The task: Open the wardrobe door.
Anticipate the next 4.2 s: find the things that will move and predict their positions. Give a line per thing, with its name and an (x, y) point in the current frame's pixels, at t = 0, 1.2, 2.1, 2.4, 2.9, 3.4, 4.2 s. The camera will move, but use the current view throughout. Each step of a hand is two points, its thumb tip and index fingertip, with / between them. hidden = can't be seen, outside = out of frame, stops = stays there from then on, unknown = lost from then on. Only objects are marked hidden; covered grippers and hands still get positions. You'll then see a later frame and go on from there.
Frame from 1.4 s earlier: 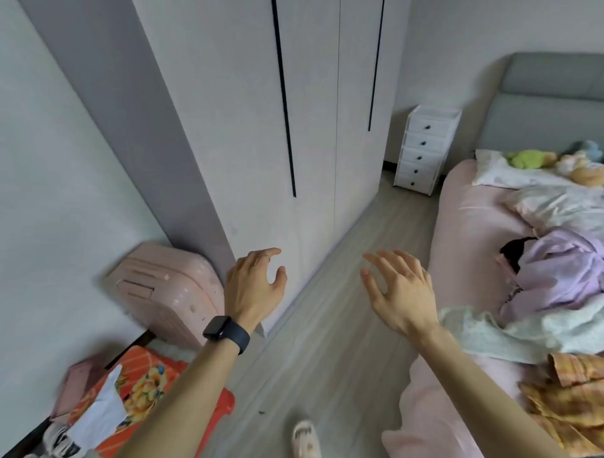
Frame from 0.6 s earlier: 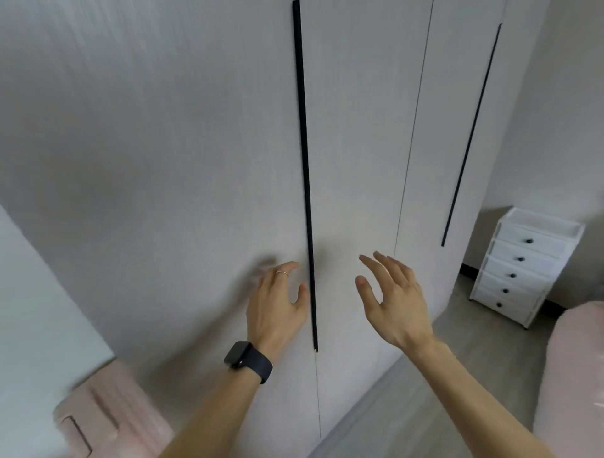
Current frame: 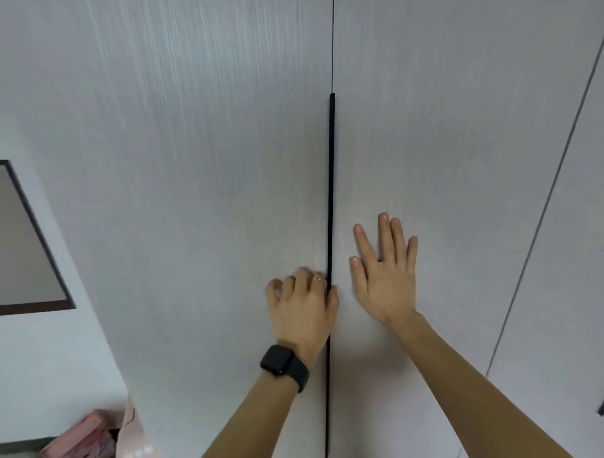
wardrobe door with long black handle: (203, 227) (211, 369) outside outside (96, 431) stops
plain wardrobe door without handle: (439, 217) (439, 217) (439, 217) (439, 217) (439, 217) (439, 217) (441, 314)
left hand: (328, 290)/(317, 286) outside unknown
right hand: (358, 256)/(363, 224) outside/(302, 446) outside outside outside (372, 298)/(383, 257) (374, 370)/(433, 300)

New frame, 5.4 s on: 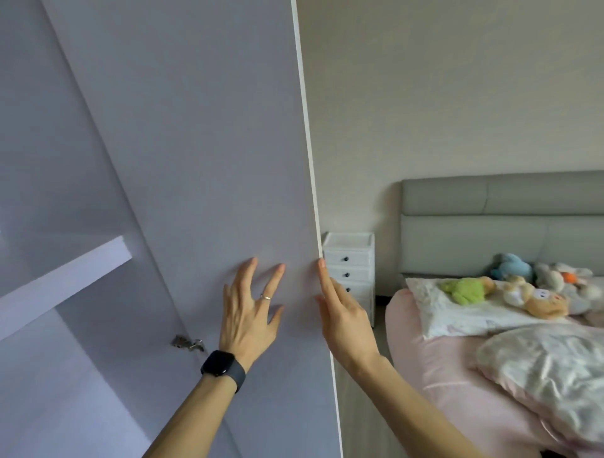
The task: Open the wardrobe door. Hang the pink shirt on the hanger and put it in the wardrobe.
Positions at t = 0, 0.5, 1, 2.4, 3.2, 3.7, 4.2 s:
plain wardrobe door without handle: (226, 217) (225, 206) (260, 326) stops
left hand: (280, 308)/(277, 264) (285, 303)/(284, 258) (333, 381)/(345, 351) outside outside outside outside
right hand: (325, 306)/(323, 260) (345, 338)/(330, 285) (394, 427)/(393, 377) outside outside outside outside

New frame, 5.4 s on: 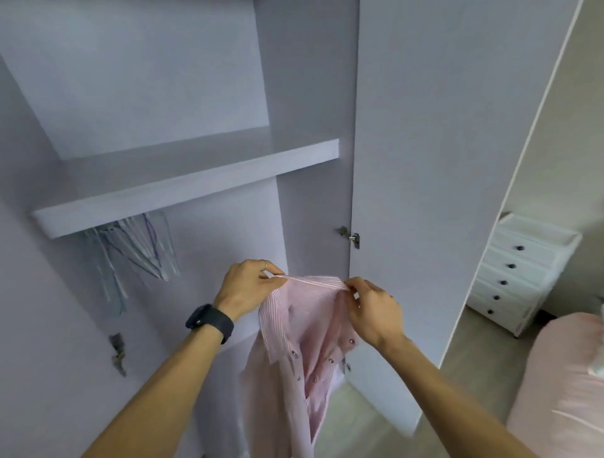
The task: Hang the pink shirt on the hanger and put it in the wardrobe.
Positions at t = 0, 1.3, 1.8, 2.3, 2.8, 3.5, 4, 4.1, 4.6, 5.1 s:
pink striped shirt: (297, 354) (273, 310) (256, 340) (184, 382) (159, 387) (194, 391) (295, 378) (307, 375) (348, 346) (331, 339)
pale mint wire hanger: hidden hidden (192, 230) (181, 235) (172, 242) (232, 242) (294, 266) (299, 265) (323, 302) (310, 295)
left hand: (285, 279)/(285, 279) (204, 326)/(200, 325) (160, 313)/(157, 304) (82, 339)/(79, 333) (68, 342)/(52, 336) (95, 338)/(88, 338) (252, 319)/(251, 298) (256, 315)/(254, 305) (283, 311)/(284, 302) (279, 315)/(283, 301)
right hand: (346, 292)/(344, 286) (269, 241)/(262, 247) (249, 280)/(240, 281) (180, 256)/(186, 252) (173, 265)/(173, 271) (246, 259)/(253, 273) (337, 280)/(359, 285) (343, 278)/(363, 286) (310, 285)/(317, 305) (296, 307)/(303, 325)

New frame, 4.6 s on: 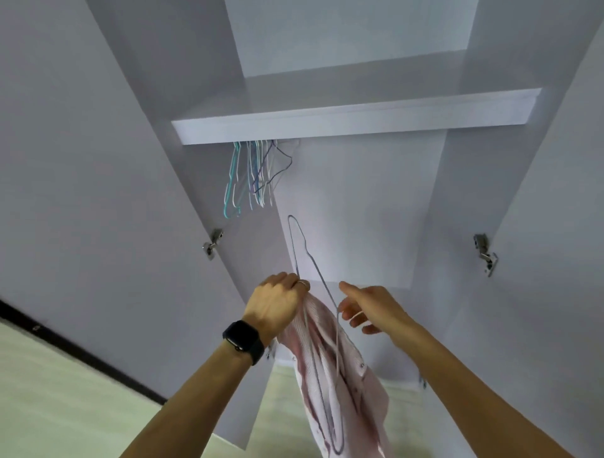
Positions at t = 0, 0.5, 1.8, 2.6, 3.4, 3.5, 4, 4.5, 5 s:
pink striped shirt: (335, 378) (322, 355) (285, 336) (298, 349) (282, 337) (270, 335) (274, 327) (303, 318) (302, 337)
pale mint wire hanger: (319, 316) (320, 298) (340, 290) (330, 298) (317, 223) (286, 230) (237, 251) (277, 246) (298, 238)
left hand: (293, 294)/(303, 285) (288, 294)/(301, 284) (251, 242)/(248, 238) (304, 281)/(297, 273) (288, 218)/(279, 207) (259, 226)/(259, 207) (210, 253)/(213, 240) (239, 243)/(254, 217) (281, 259)/(285, 236)
right hand: (340, 286)/(340, 311) (323, 298)/(324, 319) (335, 269)/(361, 296) (316, 262)/(330, 293) (322, 278)/(335, 280) (331, 269)/(338, 272) (339, 246)/(340, 252) (350, 206)/(346, 206) (317, 278)/(310, 269)

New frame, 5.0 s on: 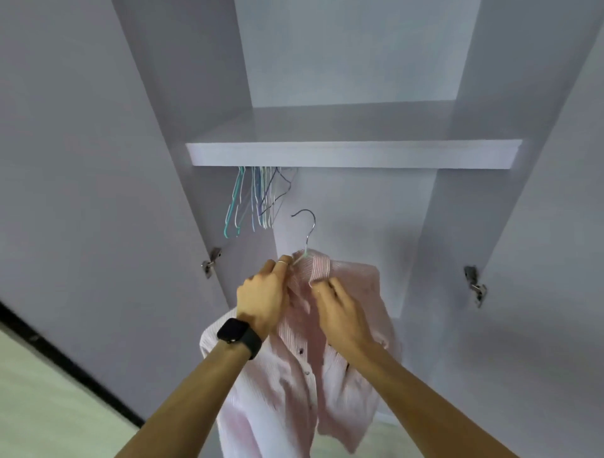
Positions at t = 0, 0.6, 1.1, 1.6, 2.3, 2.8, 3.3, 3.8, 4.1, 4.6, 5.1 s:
pink striped shirt: (302, 359) (282, 347) (296, 360) (322, 349) (344, 327) (340, 313) (382, 280) (413, 259) (424, 244) (424, 252) (418, 274)
pale mint wire hanger: (304, 260) (296, 275) (289, 279) (324, 266) (347, 249) (347, 234) (382, 205) (421, 198) (441, 177) (434, 177) (422, 170)
left hand: (285, 280)/(290, 257) (280, 295)/(276, 280) (287, 260)/(284, 261) (327, 254)/(317, 256) (345, 234)/(343, 238) (330, 216)/(336, 216) (368, 168)/(376, 135) (373, 165)/(374, 138) (372, 165)/(374, 140) (365, 168)/(377, 139) (390, 207)/(386, 168)
right hand: (318, 300)/(312, 291) (314, 278)/(314, 272) (328, 286)/(330, 278) (355, 278)/(363, 277) (373, 264)/(371, 254) (375, 251)/(380, 249) (402, 230)/(408, 229) (436, 215)/(439, 216) (452, 194)/(459, 190) (435, 202)/(449, 195) (434, 258)/(435, 251)

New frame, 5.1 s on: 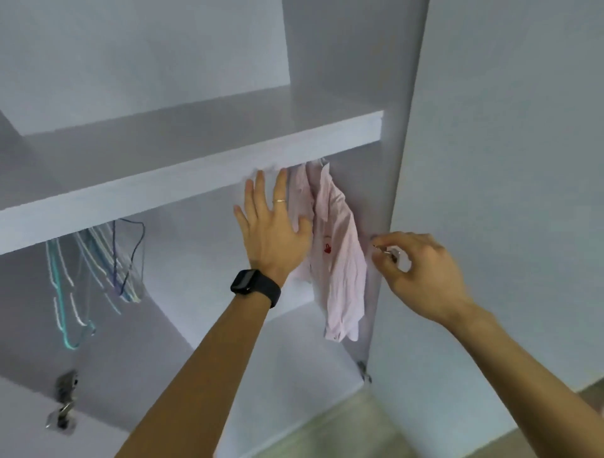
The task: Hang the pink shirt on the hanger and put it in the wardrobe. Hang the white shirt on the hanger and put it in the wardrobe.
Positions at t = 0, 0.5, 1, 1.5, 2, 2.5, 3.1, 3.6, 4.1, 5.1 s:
left hand: (304, 216)/(281, 173) (514, 455)/(538, 428) outside unknown
right hand: (378, 256)/(373, 247) outside unknown

